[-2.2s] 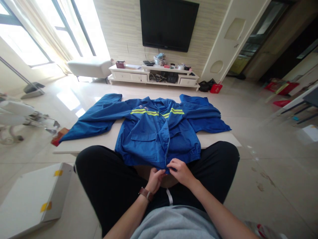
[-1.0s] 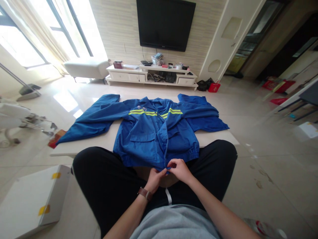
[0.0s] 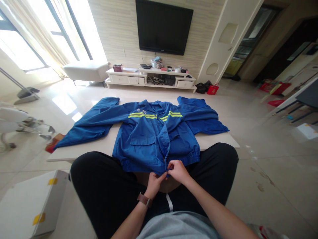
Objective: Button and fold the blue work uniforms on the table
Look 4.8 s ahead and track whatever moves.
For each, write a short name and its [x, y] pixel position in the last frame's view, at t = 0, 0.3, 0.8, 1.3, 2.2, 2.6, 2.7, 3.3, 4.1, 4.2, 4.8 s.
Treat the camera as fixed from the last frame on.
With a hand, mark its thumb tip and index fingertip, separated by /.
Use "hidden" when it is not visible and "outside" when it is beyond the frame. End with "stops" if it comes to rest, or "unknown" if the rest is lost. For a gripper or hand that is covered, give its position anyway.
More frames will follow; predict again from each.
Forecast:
left hand: [168, 172]/[169, 172] [168, 172]/[167, 172] [166, 172]/[164, 171] [167, 171]/[165, 171] [168, 173]/[165, 169] [165, 172]/[164, 169] [165, 170]/[164, 169] [165, 168]/[165, 169] [164, 169]/[165, 168] [165, 168]/[164, 167] [165, 169]/[164, 170]
right hand: [170, 171]/[167, 170] [168, 171]/[167, 170] [168, 173]/[166, 172] [169, 171]/[166, 170] [168, 172]/[168, 170] [166, 176]/[166, 172] [167, 177]/[165, 173] [170, 167]/[169, 169] [169, 171]/[170, 171] [174, 167]/[177, 168] [233, 148]/[238, 158]

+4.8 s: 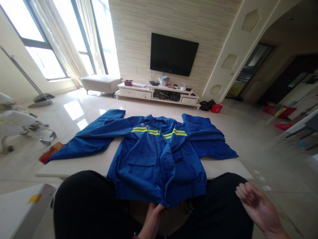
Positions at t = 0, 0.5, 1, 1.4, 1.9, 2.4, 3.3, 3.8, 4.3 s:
blue work jacket with yellow stripes: [158, 154] [159, 155] [158, 155] [158, 155] [158, 154] [160, 154] [160, 150] [160, 149] [159, 146]
left hand: [166, 201]/[164, 203] [166, 203]/[164, 202] [166, 203]/[164, 201] [165, 202]/[163, 202] [171, 213]/[170, 218] [157, 171]/[158, 169] [159, 173]/[160, 156] [160, 165]/[159, 151] [159, 159]/[158, 147]
right hand: [249, 184]/[256, 198] [260, 181]/[262, 195] [260, 167]/[261, 177] [263, 169]/[263, 179] [253, 167]/[258, 180] [182, 172]/[171, 163] [180, 161]/[176, 151] [177, 168]/[174, 151] [175, 164]/[173, 148]

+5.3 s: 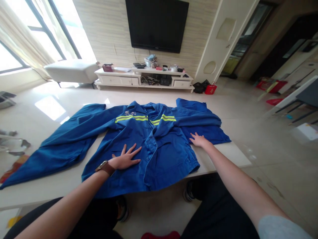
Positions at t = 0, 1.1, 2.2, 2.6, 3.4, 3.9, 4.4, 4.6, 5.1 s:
left hand: [140, 160]/[141, 147] [142, 166]/[139, 146] [154, 158]/[151, 159] [155, 157]/[153, 159] [148, 159]/[149, 158] [146, 158]/[147, 159] [145, 156]/[145, 156] [147, 156]/[148, 156] [145, 155]/[149, 156]
right hand: [190, 137]/[191, 132] [168, 151]/[164, 146] [152, 155]/[154, 154] [154, 158]/[155, 159] [161, 157]/[160, 156] [154, 161]/[147, 155] [155, 155]/[152, 154] [154, 154]/[152, 153] [153, 154]/[153, 156]

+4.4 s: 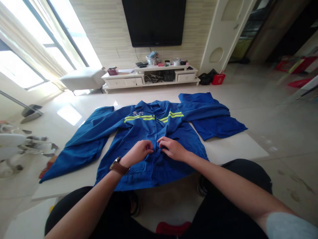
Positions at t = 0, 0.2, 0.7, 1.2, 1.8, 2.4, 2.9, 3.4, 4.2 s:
blue work jacket with yellow stripes: [154, 137] [154, 137] [157, 138] [155, 138] [155, 138] [150, 140] [147, 142] [147, 142] [154, 139]

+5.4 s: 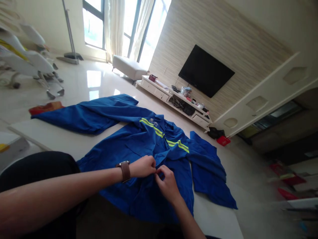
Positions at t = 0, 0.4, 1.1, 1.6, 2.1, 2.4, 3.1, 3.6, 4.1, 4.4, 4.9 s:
blue work jacket with yellow stripes: [154, 157] [151, 156] [152, 156] [154, 156] [157, 156] stops
left hand: [154, 170]/[153, 173] [154, 170]/[153, 174] [154, 169]/[152, 175] [154, 171]/[153, 176] [152, 173]/[153, 175] [153, 173]/[154, 174] [159, 174]/[148, 178] [159, 172]/[150, 175] [156, 176]/[149, 174] stops

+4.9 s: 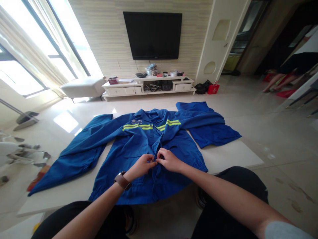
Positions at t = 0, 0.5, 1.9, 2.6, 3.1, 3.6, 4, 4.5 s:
blue work jacket with yellow stripes: [152, 147] [152, 148] [152, 149] [150, 151] [152, 154] [154, 156] stops
left hand: [158, 163]/[152, 165] [158, 163]/[151, 166] [145, 180]/[152, 164] [147, 177]/[150, 178] [151, 185]/[154, 182] [142, 191]/[151, 161] [140, 210]/[148, 169] [160, 164]/[163, 158]
right hand: [157, 160]/[158, 160] [157, 159]/[158, 159] [167, 162]/[166, 163] [166, 152]/[160, 150] [167, 154]/[160, 152] [166, 156]/[161, 159] [172, 160]/[173, 161] [176, 155]/[168, 155]

